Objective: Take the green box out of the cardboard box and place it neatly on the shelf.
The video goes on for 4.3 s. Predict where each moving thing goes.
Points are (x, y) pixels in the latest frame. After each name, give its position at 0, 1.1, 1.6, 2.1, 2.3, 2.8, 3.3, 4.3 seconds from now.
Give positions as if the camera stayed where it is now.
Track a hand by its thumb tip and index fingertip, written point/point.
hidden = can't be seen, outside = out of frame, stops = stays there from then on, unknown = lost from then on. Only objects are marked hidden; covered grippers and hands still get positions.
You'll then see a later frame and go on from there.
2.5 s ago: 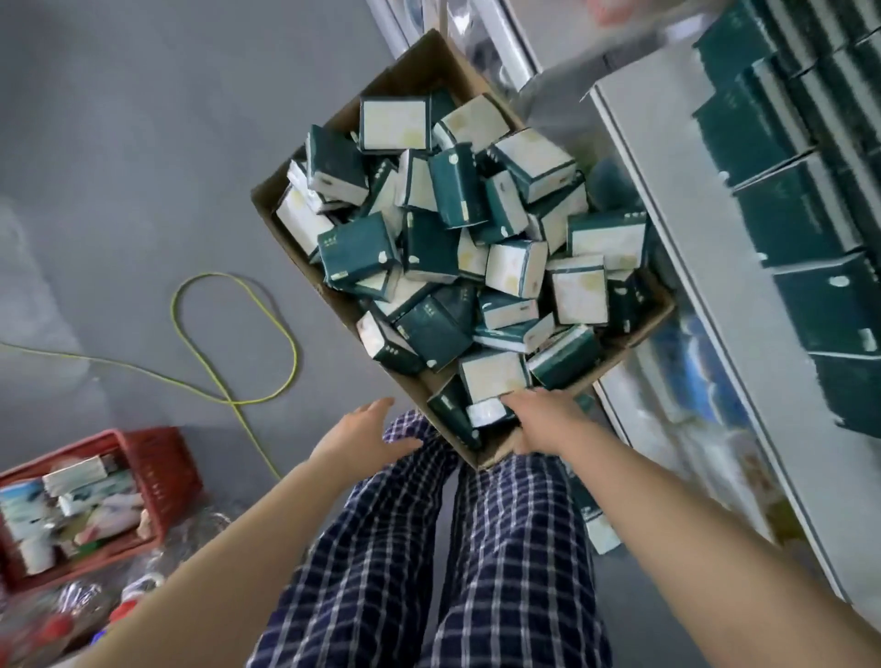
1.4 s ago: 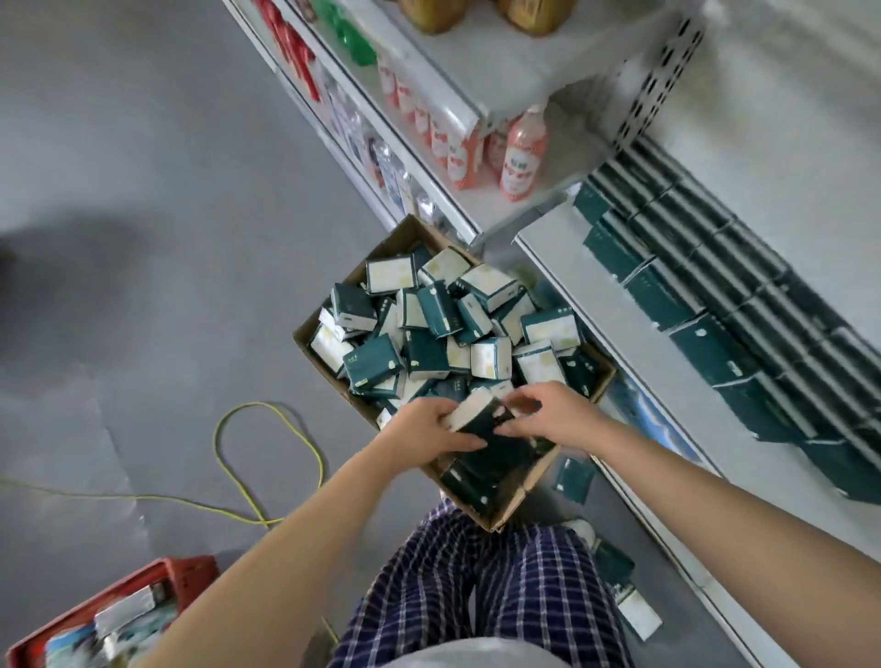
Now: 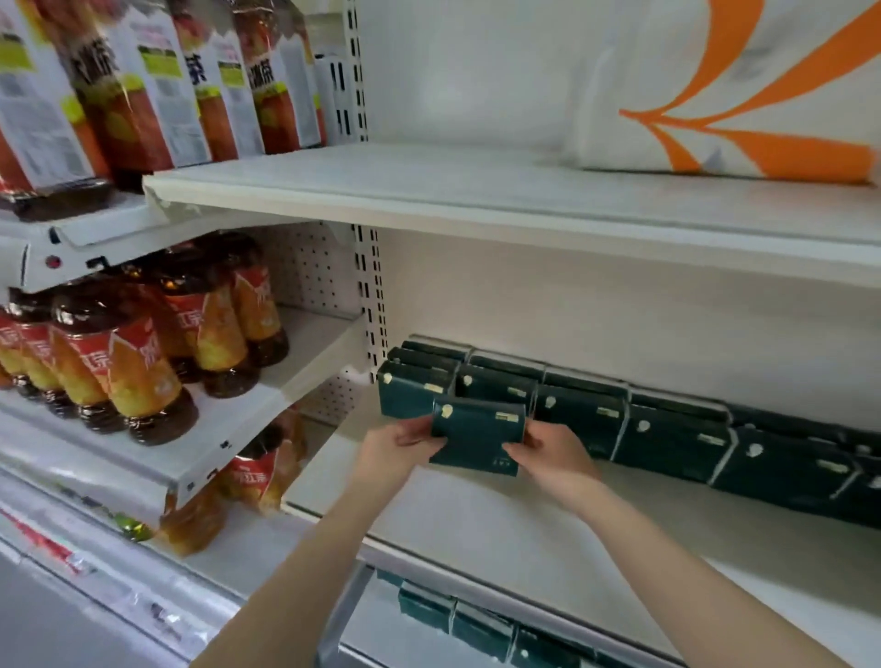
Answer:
green tissue box: (478, 435) (491, 408) stops
left hand: (440, 441)/(434, 422) (459, 422)/(448, 416) (428, 449)/(407, 425) outside/(236, 615) outside outside outside outside
right hand: (505, 440)/(500, 435) (517, 430)/(532, 436) (465, 470)/(470, 457) (316, 665)/(300, 547) outside/(236, 666) outside outside outside

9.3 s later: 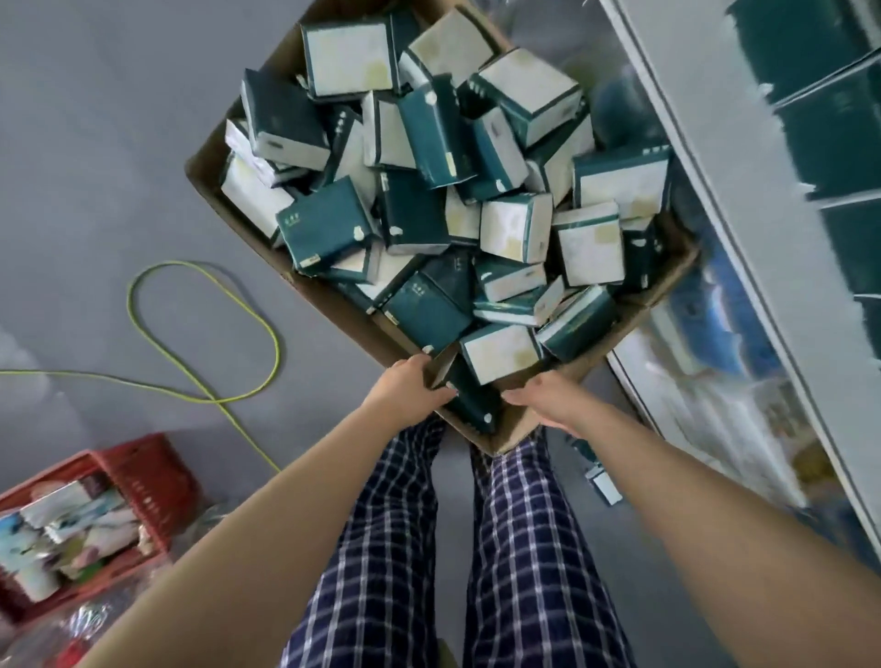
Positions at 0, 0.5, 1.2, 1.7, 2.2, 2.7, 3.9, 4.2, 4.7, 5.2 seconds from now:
green tissue box: (472, 397) (470, 405) (430, 314) (470, 218) hidden hidden hidden hidden hidden hidden
left hand: (455, 387)/(428, 359) (452, 373)/(440, 392) (424, 290)/(373, 249) (635, 168)/outside unknown
right hand: (497, 388)/(527, 385) (479, 393)/(491, 409) (456, 369)/(465, 370) (579, 326)/(590, 233) unknown

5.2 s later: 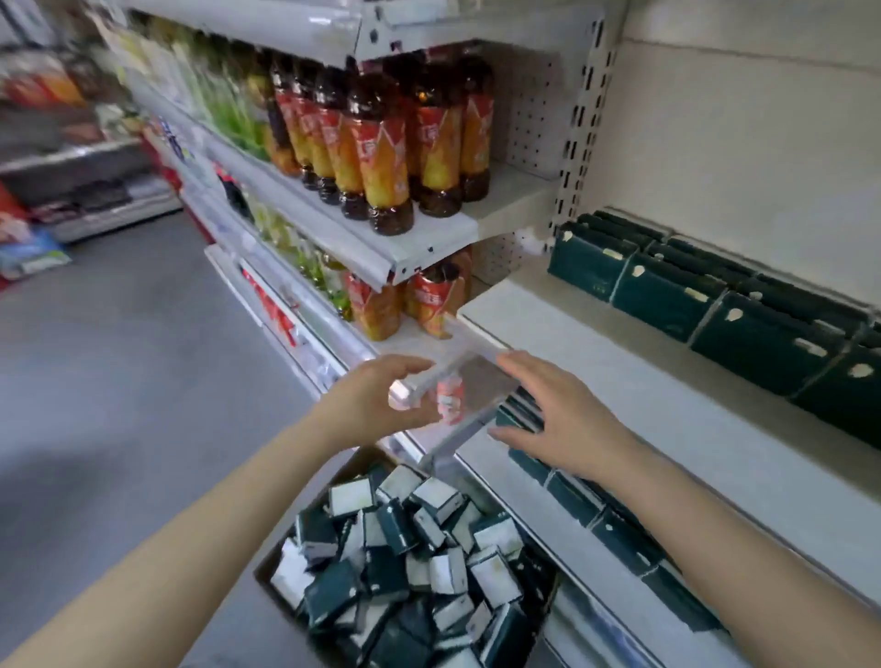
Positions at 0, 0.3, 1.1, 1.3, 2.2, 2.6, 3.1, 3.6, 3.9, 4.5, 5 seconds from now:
green tissue box: (332, 594) (332, 594) (314, 589) (324, 599) (298, 513) (299, 483) (515, 391) outside outside outside outside
left hand: (440, 412)/(430, 362) (350, 478)/(338, 432) (299, 589)/(275, 588) (312, 609)/(291, 617) (292, 517)/(274, 519) (309, 472)/(307, 436) (482, 372)/(470, 299) (850, 456)/(808, 420) outside outside/(864, 456) outside/(861, 442)
right hand: (487, 428)/(493, 353) (395, 489)/(394, 417) (328, 590)/(344, 558) (335, 605)/(354, 573) (314, 536)/(317, 526) (351, 490)/(373, 448) (530, 409)/(539, 387) outside outside outside outside

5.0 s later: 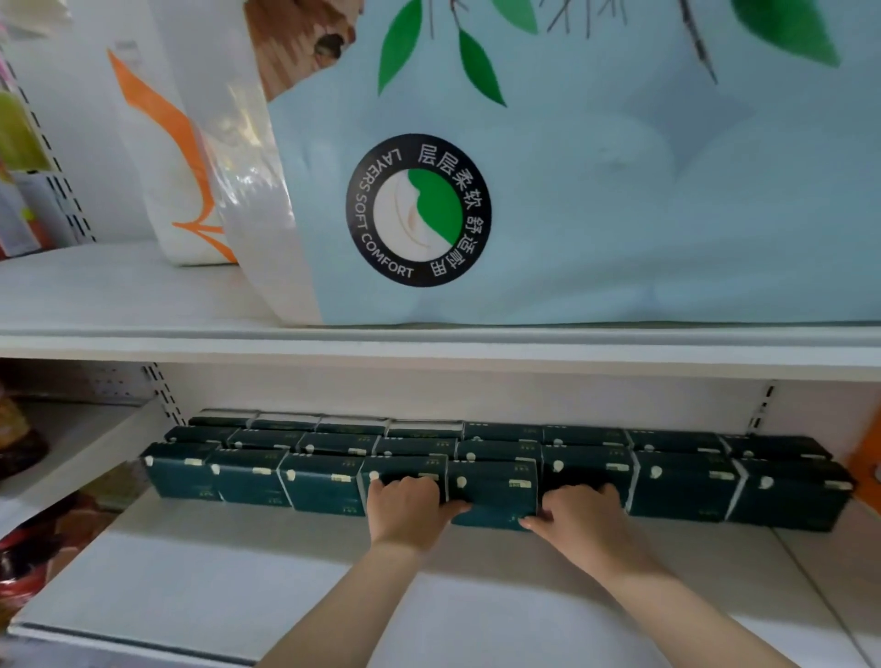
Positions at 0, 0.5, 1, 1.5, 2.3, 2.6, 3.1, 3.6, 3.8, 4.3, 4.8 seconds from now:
left hand: (469, 495)/(422, 518) (431, 533)/(388, 539) outside outside outside outside outside outside outside outside outside
right hand: (520, 508)/(554, 527) (488, 531)/(511, 535) outside outside outside outside outside outside outside outside (234, 660)/(247, 624)

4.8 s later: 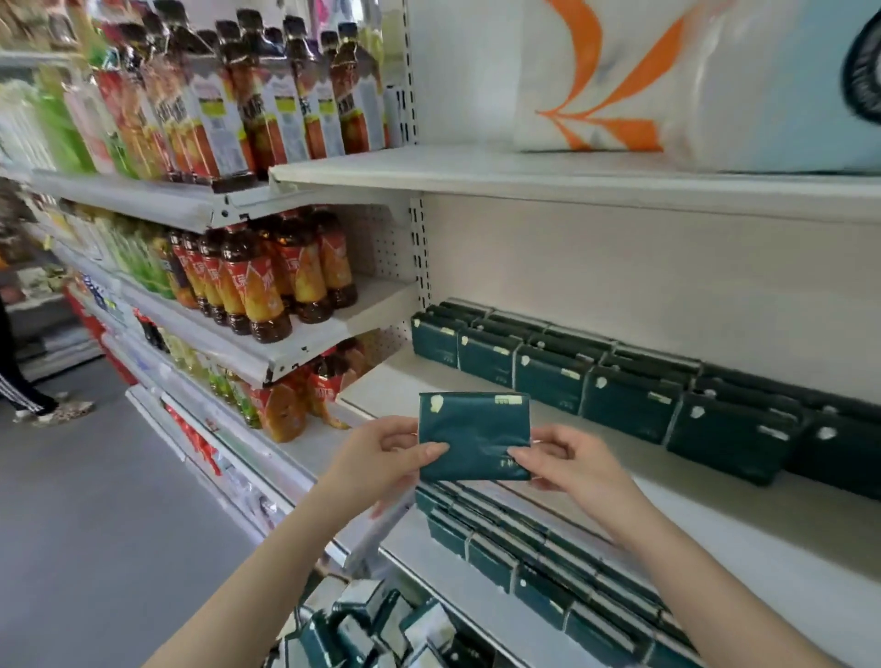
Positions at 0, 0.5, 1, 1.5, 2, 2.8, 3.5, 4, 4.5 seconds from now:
green tissue box: (475, 437) (743, 447) outside (873, 477) outside (869, 488) hidden hidden hidden
left hand: (441, 441)/(434, 430) (694, 452)/(678, 432) (818, 484)/(782, 489) (795, 468)/(749, 476) (792, 471)/(754, 480) (465, 478)/(455, 459) (250, 604)/(243, 600) (269, 649)/(262, 647) (288, 639)/(282, 632)
right hand: (511, 450)/(516, 435) (777, 484)/(780, 464) outside outside outside (495, 505)/(496, 463) (299, 585)/(316, 557) (305, 625)/(328, 607) (322, 625)/(335, 614)

